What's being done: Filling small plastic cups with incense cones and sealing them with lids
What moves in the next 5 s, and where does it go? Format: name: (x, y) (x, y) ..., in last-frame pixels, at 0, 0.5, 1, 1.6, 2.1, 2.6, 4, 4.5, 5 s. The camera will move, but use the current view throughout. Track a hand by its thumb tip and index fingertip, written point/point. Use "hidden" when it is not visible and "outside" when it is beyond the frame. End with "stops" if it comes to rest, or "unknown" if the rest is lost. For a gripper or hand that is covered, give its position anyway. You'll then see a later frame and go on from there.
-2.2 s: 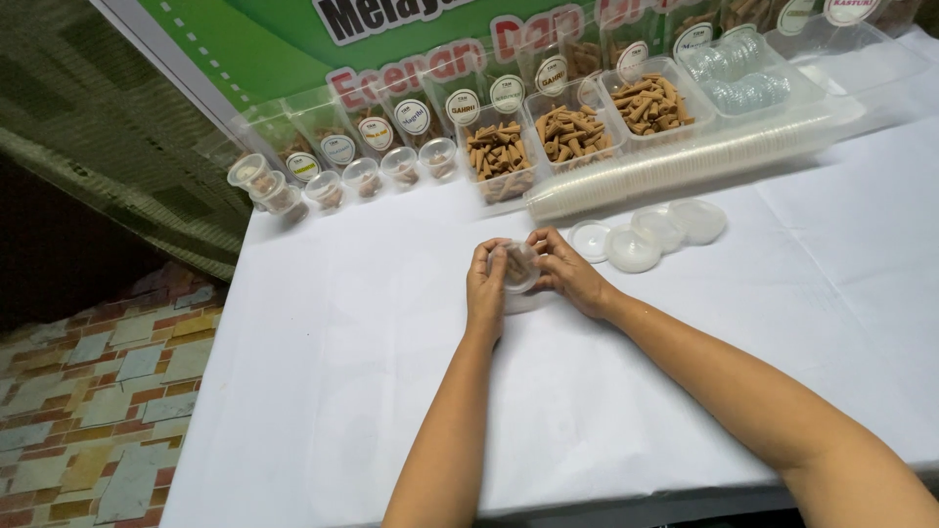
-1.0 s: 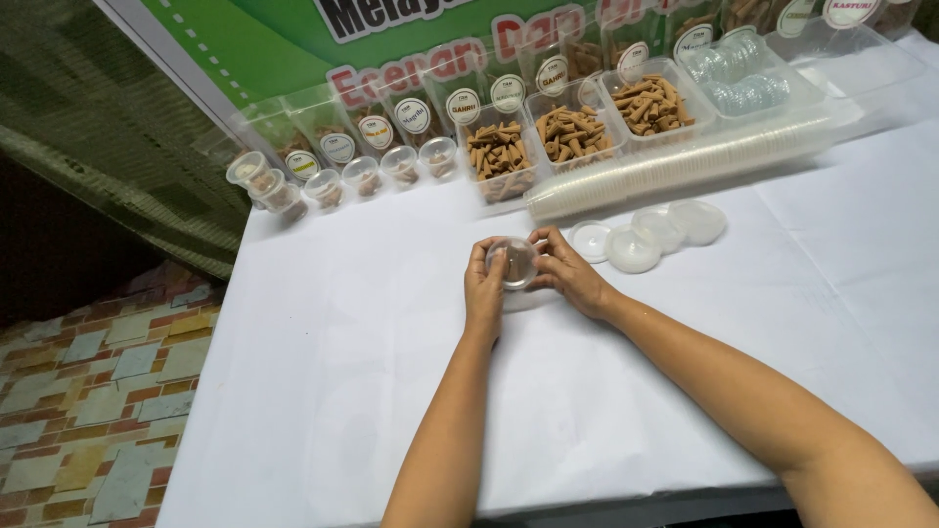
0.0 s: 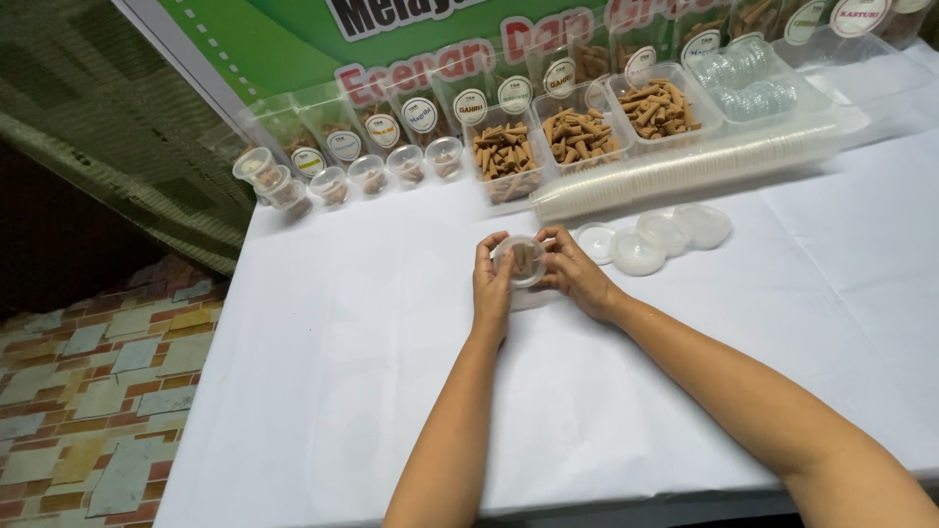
lidded plastic cup of incense cones: (521, 263) (524, 255) (527, 252) (524, 256) (522, 259) (492, 241) (332, 193) (311, 177) (311, 173)
left hand: (507, 249)/(505, 237) (512, 253)/(497, 240) (517, 253)/(504, 241) (516, 254)/(504, 243) (517, 253)/(509, 241) (498, 248)/(473, 239) (318, 204)/(315, 190) (293, 191)/(290, 174) (299, 196)/(297, 178)
right hand: (538, 254)/(535, 237) (544, 246)/(541, 231) (546, 245)/(544, 227) (542, 248)/(540, 232) (540, 250)/(537, 233) (509, 240)/(509, 218) (353, 197)/(357, 187) (334, 197)/(334, 171) (334, 203)/(332, 168)

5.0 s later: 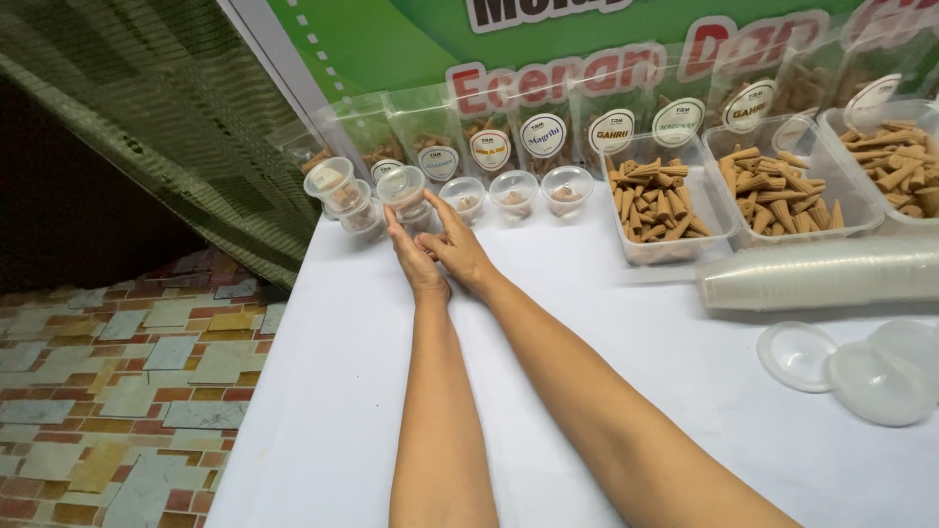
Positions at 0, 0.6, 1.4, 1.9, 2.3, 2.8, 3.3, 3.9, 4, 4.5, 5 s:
small clear plastic cup: hidden hidden hidden hidden hidden (702, 298) (620, 306) (635, 295) stops
left hand: (389, 225)/(386, 197) (383, 237)/(372, 226) (538, 297)/(538, 284) (701, 333)/(712, 275) (709, 311)/(714, 257) (698, 324)/(712, 263) (651, 313)/(606, 279) (658, 312)/(617, 266) (659, 311)/(616, 266) stops
right hand: (426, 234)/(427, 187) (438, 243)/(432, 192) (577, 352)/(548, 305) (766, 300)/(751, 259) (751, 298)/(743, 252) (762, 297)/(750, 252) (741, 298)/(721, 277) (644, 232)/(654, 240) (637, 234)/(652, 250) (634, 244)/(646, 250) (669, 233)/(665, 230)

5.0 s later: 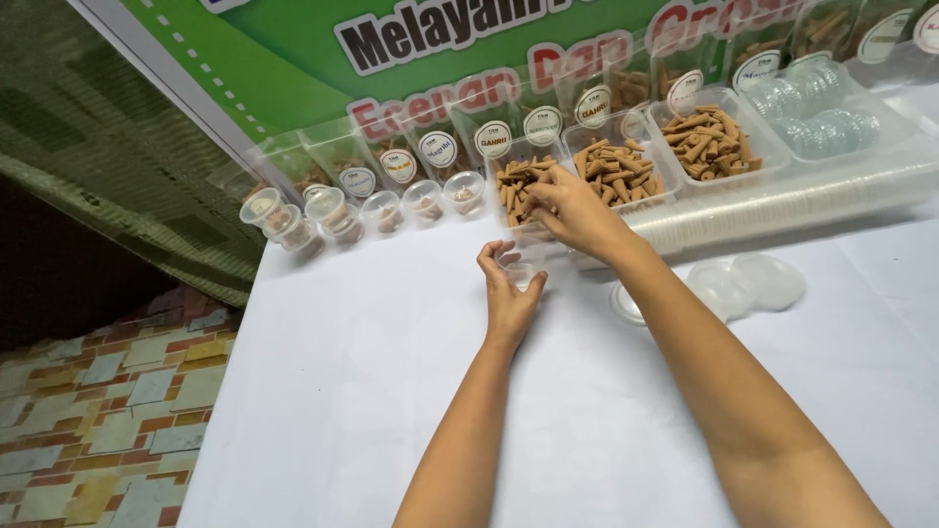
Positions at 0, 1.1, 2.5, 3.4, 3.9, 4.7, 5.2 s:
brown incense cone: (527, 210) (521, 261) (522, 266) hidden hidden hidden hidden
right hand: (533, 213)/(529, 211) (529, 266)/(523, 275) (510, 217)/(538, 224) (531, 255)/(519, 249) (541, 268)/(527, 269) (527, 214)/(548, 218) (521, 218)/(548, 223)

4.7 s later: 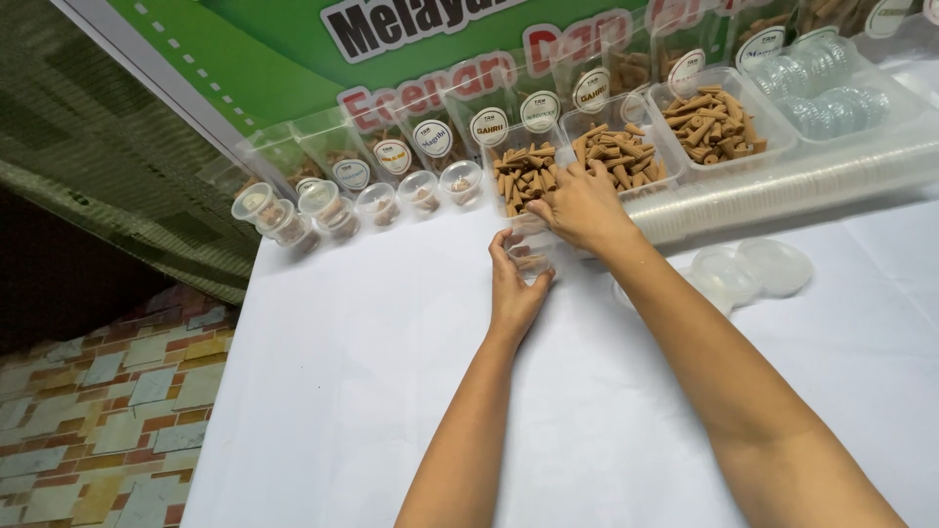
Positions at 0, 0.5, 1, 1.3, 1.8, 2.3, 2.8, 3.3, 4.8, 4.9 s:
brown incense cone: hidden hidden hidden hidden hidden hidden (527, 197) (529, 248) (535, 256) (535, 256)
right hand: (527, 204)/(549, 208) (521, 208)/(549, 213) (520, 210)/(549, 221) (518, 205)/(545, 214) (522, 204)/(548, 217) (519, 215)/(545, 221) (536, 202)/(532, 198) (536, 257)/(523, 261) (531, 206)/(557, 216) (528, 203)/(555, 213)

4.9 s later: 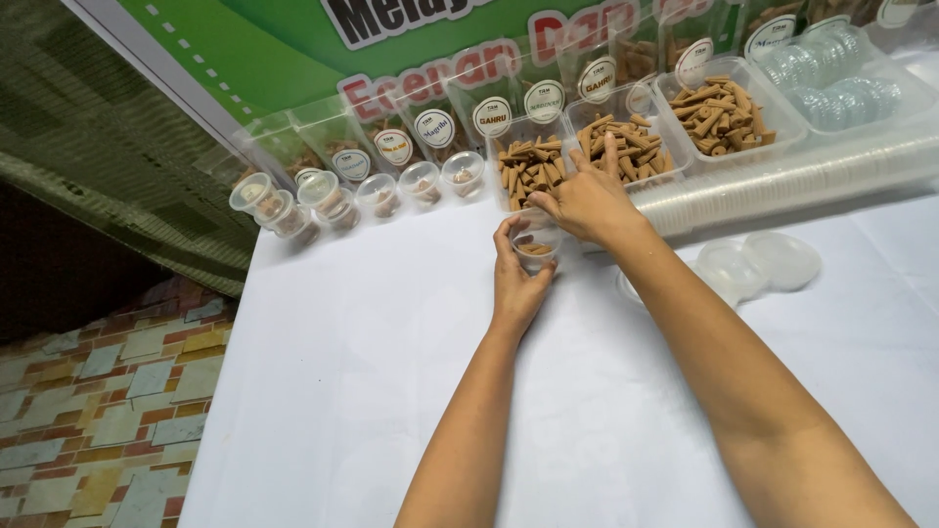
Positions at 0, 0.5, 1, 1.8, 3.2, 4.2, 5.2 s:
small clear plastic cup: (534, 242) (536, 244) (537, 243) (536, 242) (533, 250) (550, 295) (534, 284)
clear round plastic lid: (641, 283) (641, 283) (641, 283) (641, 283) hidden (625, 286) (536, 273)
left hand: (554, 267)/(518, 218) (557, 267)/(521, 217) (557, 267)/(521, 218) (557, 264)/(518, 219) (561, 271)/(514, 235) (575, 323)/(529, 271) (560, 303)/(516, 273)
right hand: (530, 196)/(557, 206) (529, 196)/(557, 207) (533, 199)/(549, 206) (547, 193)/(545, 193) (617, 278)/(609, 254) (624, 257)/(605, 241) (589, 275)/(570, 258)

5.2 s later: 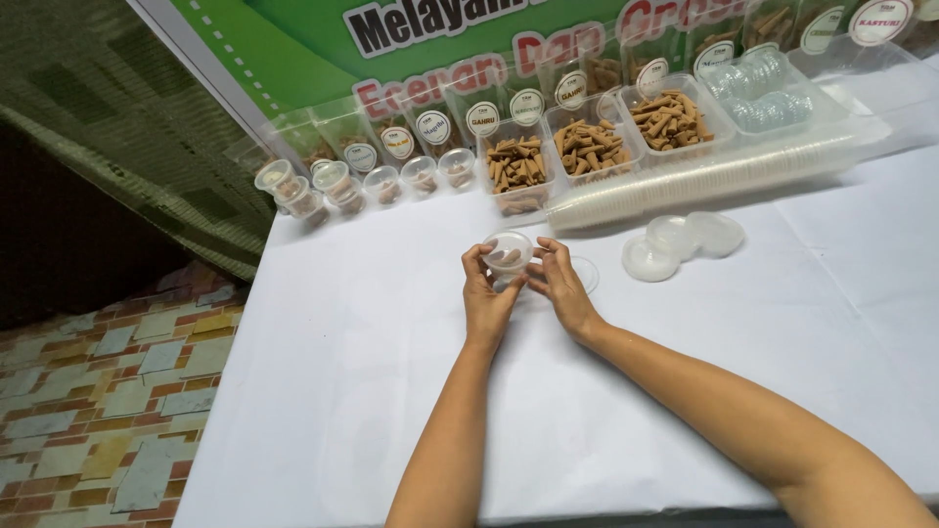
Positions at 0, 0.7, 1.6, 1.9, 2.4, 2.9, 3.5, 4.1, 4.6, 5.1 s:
small clear plastic cup: (506, 260) (509, 271) (515, 265) (511, 281) (509, 283) (510, 287) (513, 281) (516, 271) stops
clear round plastic lid: (508, 249) (508, 267) (515, 261) (509, 278) (507, 280) (508, 284) (511, 278) (516, 268) stops
left hand: (528, 277)/(491, 250) (498, 261)/(495, 247) (498, 262)/(490, 254) (491, 257)/(496, 258) (491, 256)/(500, 259) (504, 261)/(508, 265) (498, 258)/(502, 254) stops
right hand: (550, 251)/(538, 240) (529, 256)/(521, 245) (534, 249)/(530, 240) (523, 268)/(519, 254) (520, 275)/(515, 257) (520, 274)/(515, 261) (526, 269)/(520, 253) (531, 260)/(528, 244) stops

